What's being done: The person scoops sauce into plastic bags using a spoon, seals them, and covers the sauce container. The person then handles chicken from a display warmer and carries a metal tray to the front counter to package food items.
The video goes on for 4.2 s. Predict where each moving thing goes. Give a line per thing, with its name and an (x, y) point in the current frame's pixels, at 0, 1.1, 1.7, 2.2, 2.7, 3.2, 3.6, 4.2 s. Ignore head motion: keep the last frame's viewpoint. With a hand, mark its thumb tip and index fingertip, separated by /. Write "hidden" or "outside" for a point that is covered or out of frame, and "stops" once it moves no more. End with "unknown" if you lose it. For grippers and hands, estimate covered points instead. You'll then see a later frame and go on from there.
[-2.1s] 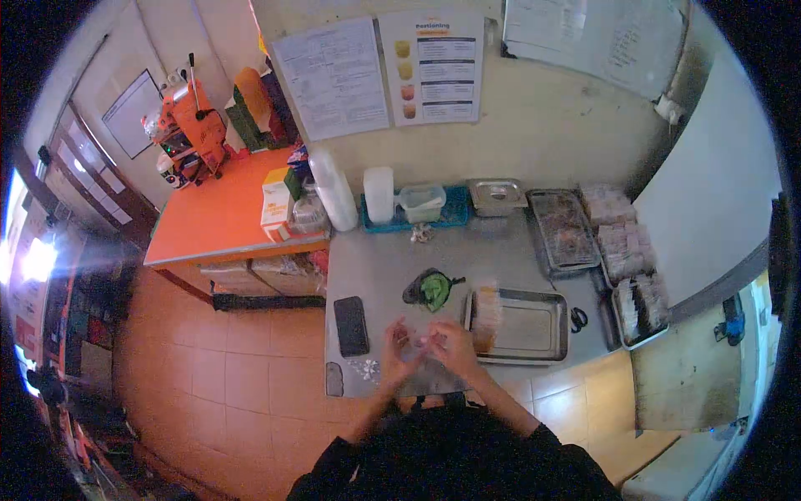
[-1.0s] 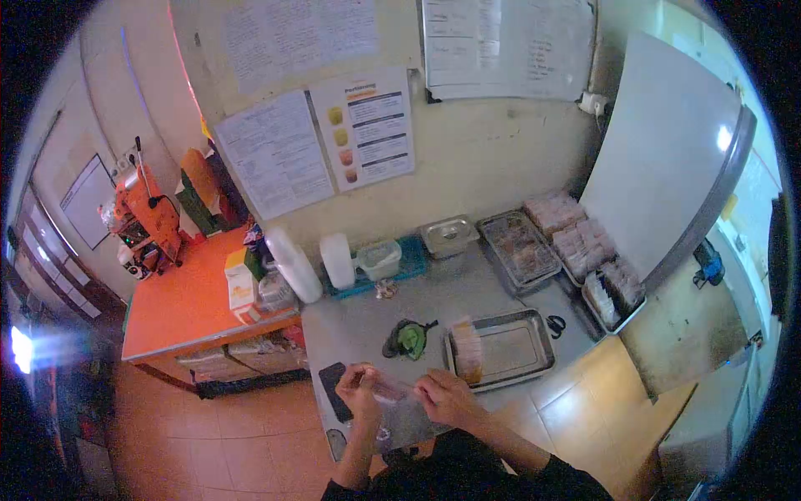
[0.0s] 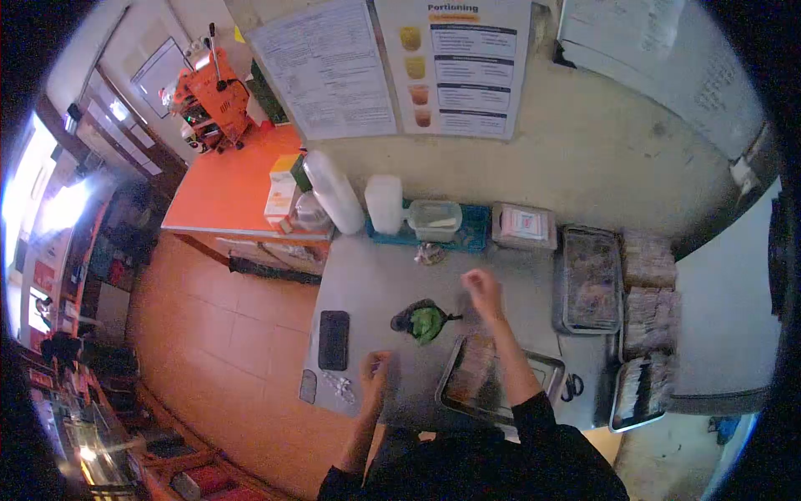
crumpled plastic wrapper: (429, 253) (386, 286) (351, 360) (299, 379) (250, 461) hidden hidden hidden
left hand: (387, 361)/(389, 357) (355, 333)/(353, 317) (324, 364)/(323, 352) (288, 400)/(290, 393) (300, 417)/(303, 410) (286, 425)/(287, 420) (286, 419)/(289, 414) (285, 416)/(287, 410)
right hand: (464, 281)/(468, 276) (386, 271)/(396, 270) (324, 347)/(321, 338) (270, 404)/(280, 397) (215, 484)/(222, 476) outside outside outside

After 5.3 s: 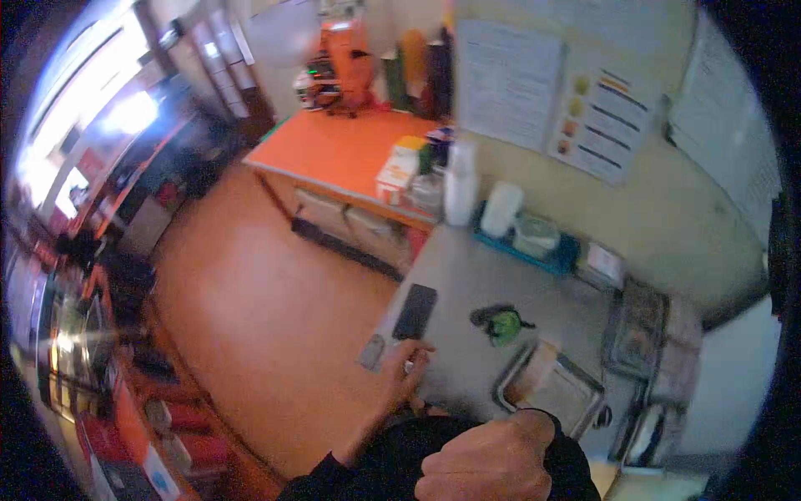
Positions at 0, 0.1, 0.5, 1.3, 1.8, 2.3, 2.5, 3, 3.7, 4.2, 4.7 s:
crumpled plastic wrapper: hidden hidden (583, 474) (617, 359) (321, 264) (276, 209) (248, 169) (249, 135) (261, 141) (285, 140) hidden
rectangular metal tray: (551, 391) (551, 391) (561, 389) (493, 380) (239, 314) (194, 242) (184, 207) (194, 164) (218, 130) (216, 127) (201, 146)
bunch of sauce packets: (531, 373) (531, 373) (539, 370) (449, 357) (207, 326) (173, 259) (164, 220) (179, 172) (202, 133) (203, 128) (190, 151)
green trash bin lid: hidden hidden hidden hidden hidden (292, 131) (292, 131) (292, 131) (292, 131) (315, 97) hidden
left hand: (425, 354)/(431, 349) (442, 358)/(447, 355) (498, 392)/(499, 370) (408, 401)/(416, 383) (226, 378)/(226, 363) (185, 297)/(188, 291) (172, 255)/(176, 250) (179, 201)/(180, 199) (199, 154)/(204, 153) (204, 143)/(205, 145) (198, 162)/(198, 161)
right hand: outside outside (557, 439)/(562, 442) (625, 351)/(604, 344) (320, 271)/(321, 256) (274, 208)/(276, 207) (246, 170)/(247, 169) (245, 139)/(248, 137) (260, 140)/(261, 140) (282, 143)/(284, 143) (242, 151)/(242, 153)

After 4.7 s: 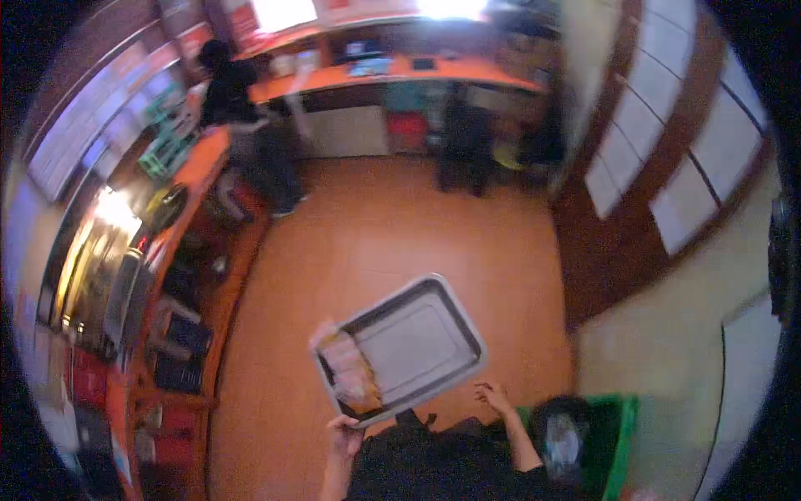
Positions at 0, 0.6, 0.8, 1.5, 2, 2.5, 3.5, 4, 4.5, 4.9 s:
rectangular metal tray: (400, 349) (310, 287) (289, 257) (221, 203) (231, 182) (223, 173) (211, 165) stops
bunch of sauce packets: (348, 369) (273, 311) (254, 276) (194, 205) (207, 176) (202, 166) (190, 168) stops
left hand: (345, 422)/(348, 422) (285, 349)/(287, 346) (260, 312)/(260, 311) (189, 221)/(191, 220) (198, 181)/(202, 183) (204, 173)/(208, 174) (184, 171)/(184, 170) (190, 171)/(190, 169) stops
right hand: (477, 387)/(474, 385) (437, 277)/(433, 284) (373, 208)/(371, 223) (234, 178)/(239, 184) (236, 168)/(237, 172) (226, 158)/(230, 161) (191, 170)/(192, 166) stops

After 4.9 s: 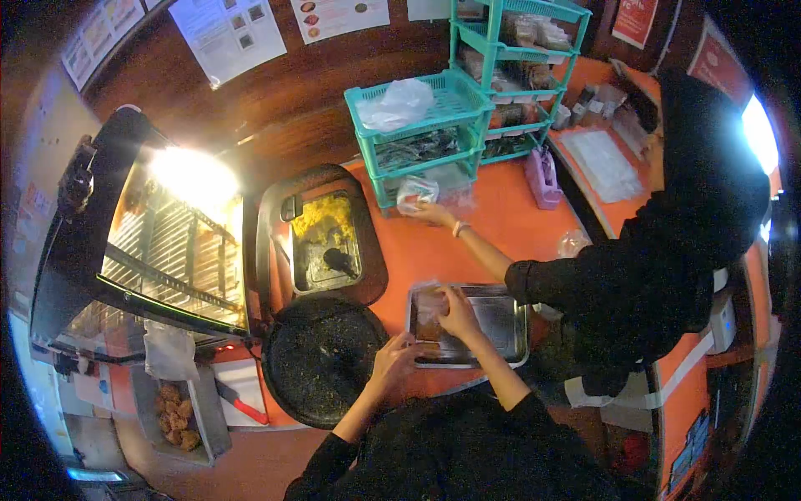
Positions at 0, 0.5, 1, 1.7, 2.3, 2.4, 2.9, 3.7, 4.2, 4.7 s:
left hand: (412, 354)/(419, 351) (412, 355)/(421, 352) (418, 344)/(422, 340) (417, 350)/(420, 344) (418, 353)/(422, 344) (422, 353)/(427, 345) (424, 334)/(428, 322) (426, 331)/(425, 329) (423, 331)/(427, 323) (429, 329)/(428, 329)
right hand: (436, 312)/(439, 292) (434, 329)/(437, 324) (437, 345)/(438, 339) (434, 296)/(436, 272) (423, 297)/(419, 285) (425, 305)/(417, 292) (426, 327)/(417, 308) (437, 338)/(431, 322) (427, 313)/(428, 297) (428, 291)/(426, 275)

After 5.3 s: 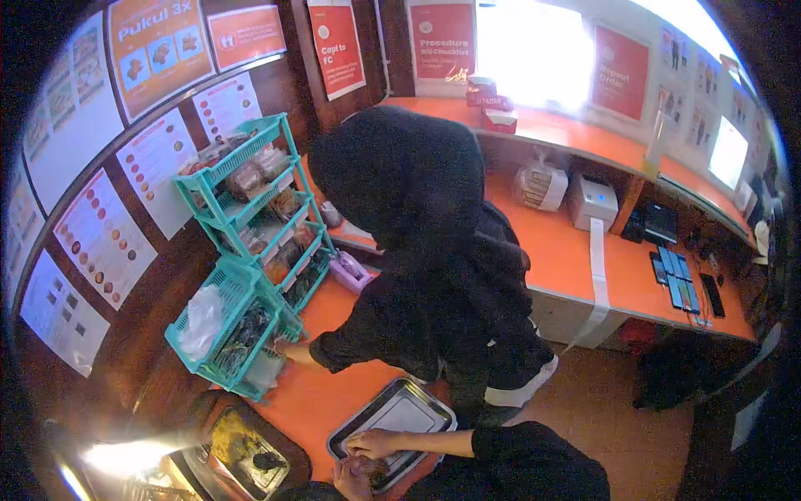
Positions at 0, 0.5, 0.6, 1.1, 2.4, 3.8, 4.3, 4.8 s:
bunch of sauce packets: (365, 463) (362, 466) (362, 467) (360, 465) (308, 338) (270, 224) (269, 224) (261, 232)
left hand: (358, 463)/(355, 462) (350, 465)/(347, 460) (353, 466)/(350, 461) (360, 467)/(356, 462) outside (171, 436)/(172, 427) (178, 439)/(179, 428) (186, 440)/(189, 429)
right hand: (359, 456)/(355, 453) (344, 450)/(344, 445) (347, 456)/(346, 451) (368, 459)/(352, 455) (320, 325)/(309, 320) (269, 221)/(262, 215) (267, 221)/(263, 210) (253, 239)/(258, 229)

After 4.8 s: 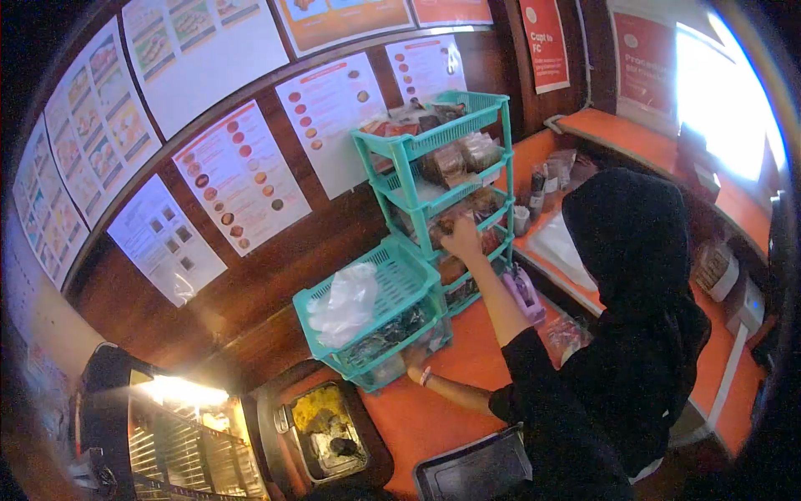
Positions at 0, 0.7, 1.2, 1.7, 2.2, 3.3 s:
rectangular metal tray: (478, 470) (478, 470) (478, 470) (478, 470) (481, 473) outside
left hand: (304, 499)/(312, 484) outside/(320, 488) outside outside (439, 497)/(423, 482) outside
right hand: (438, 232)/(447, 222) (439, 232)/(445, 223) (440, 227)/(442, 220) (463, 237)/(464, 232) (452, 463)/(452, 462) (497, 492)/(502, 477)

